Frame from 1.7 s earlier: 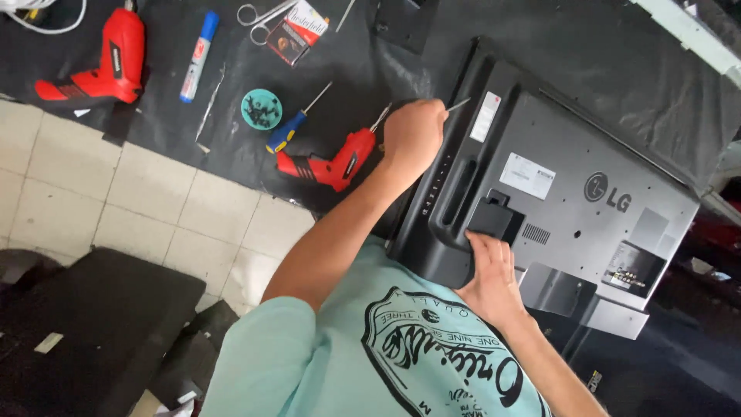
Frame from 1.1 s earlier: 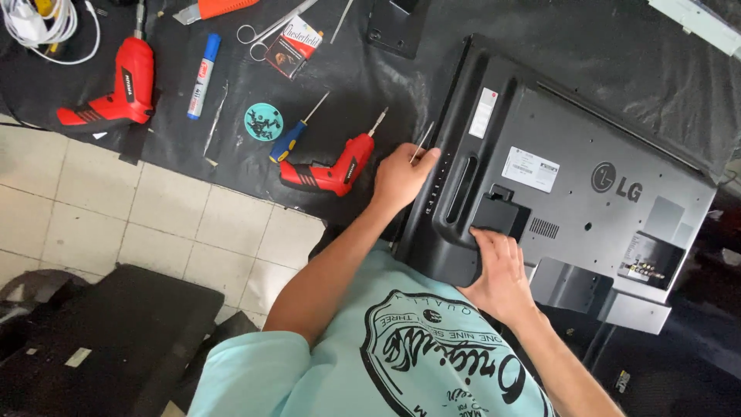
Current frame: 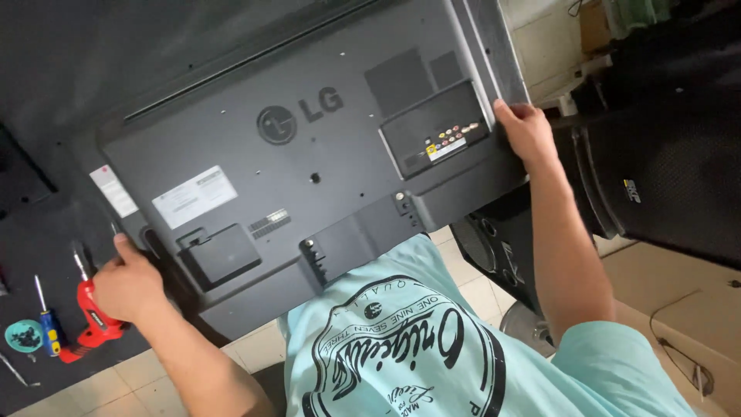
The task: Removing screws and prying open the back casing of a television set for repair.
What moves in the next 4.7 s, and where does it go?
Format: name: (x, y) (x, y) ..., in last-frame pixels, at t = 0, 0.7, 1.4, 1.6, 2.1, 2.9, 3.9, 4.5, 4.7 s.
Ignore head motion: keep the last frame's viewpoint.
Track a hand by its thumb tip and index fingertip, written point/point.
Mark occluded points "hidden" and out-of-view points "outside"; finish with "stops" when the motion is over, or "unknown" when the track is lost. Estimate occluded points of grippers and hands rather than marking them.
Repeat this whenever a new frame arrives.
thin metal pry tool: (118, 236) (112, 246) (115, 242) (108, 253) (109, 257) (102, 234) (102, 245) (99, 244) (95, 245)
left hand: (115, 236)/(137, 265) (118, 235)/(135, 270) (110, 242)/(144, 276) (109, 241)/(140, 281) (112, 243)/(139, 284) (103, 219)/(122, 257) (103, 228)/(132, 265) (98, 231)/(132, 266) (98, 231)/(130, 269)
right hand: (497, 103)/(502, 116) (464, 102)/(484, 80) (469, 101)/(485, 114) (468, 95)/(493, 115) (466, 95)/(480, 94) (470, 88)/(483, 102) outside (262, 1)/(311, 6) outside/(311, 1)

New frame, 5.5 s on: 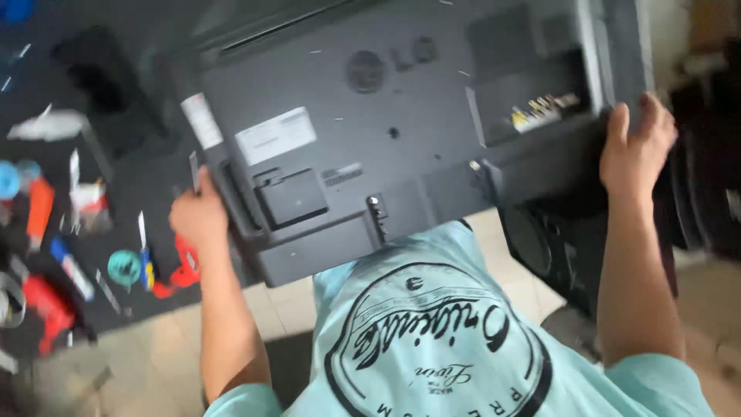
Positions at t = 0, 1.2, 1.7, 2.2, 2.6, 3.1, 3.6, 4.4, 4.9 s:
black LG television: (388, 116) (387, 120) (393, 125) (392, 124) (394, 121) (399, 128) (394, 128) stops
thin metal pry tool: (196, 178) (200, 177) (204, 191) (202, 189) (203, 190) (205, 194) (207, 197) (196, 203) (187, 193)
left hand: (202, 170)/(207, 202) (206, 172)/(209, 197) (218, 182)/(224, 212) (216, 179)/(222, 210) (226, 185)/(225, 204) (225, 186)/(232, 218) (215, 181)/(227, 214) (210, 181)/(227, 211) (196, 184)/(218, 215)
right hand: (623, 108)/(644, 95) (615, 109)/(624, 136) (631, 117)/(634, 131) (472, 162)/(505, 136) (481, 178)/(493, 155) (576, 94)/(598, 97) (576, 88)/(609, 115) (582, 88)/(614, 112) (578, 90)/(602, 107)

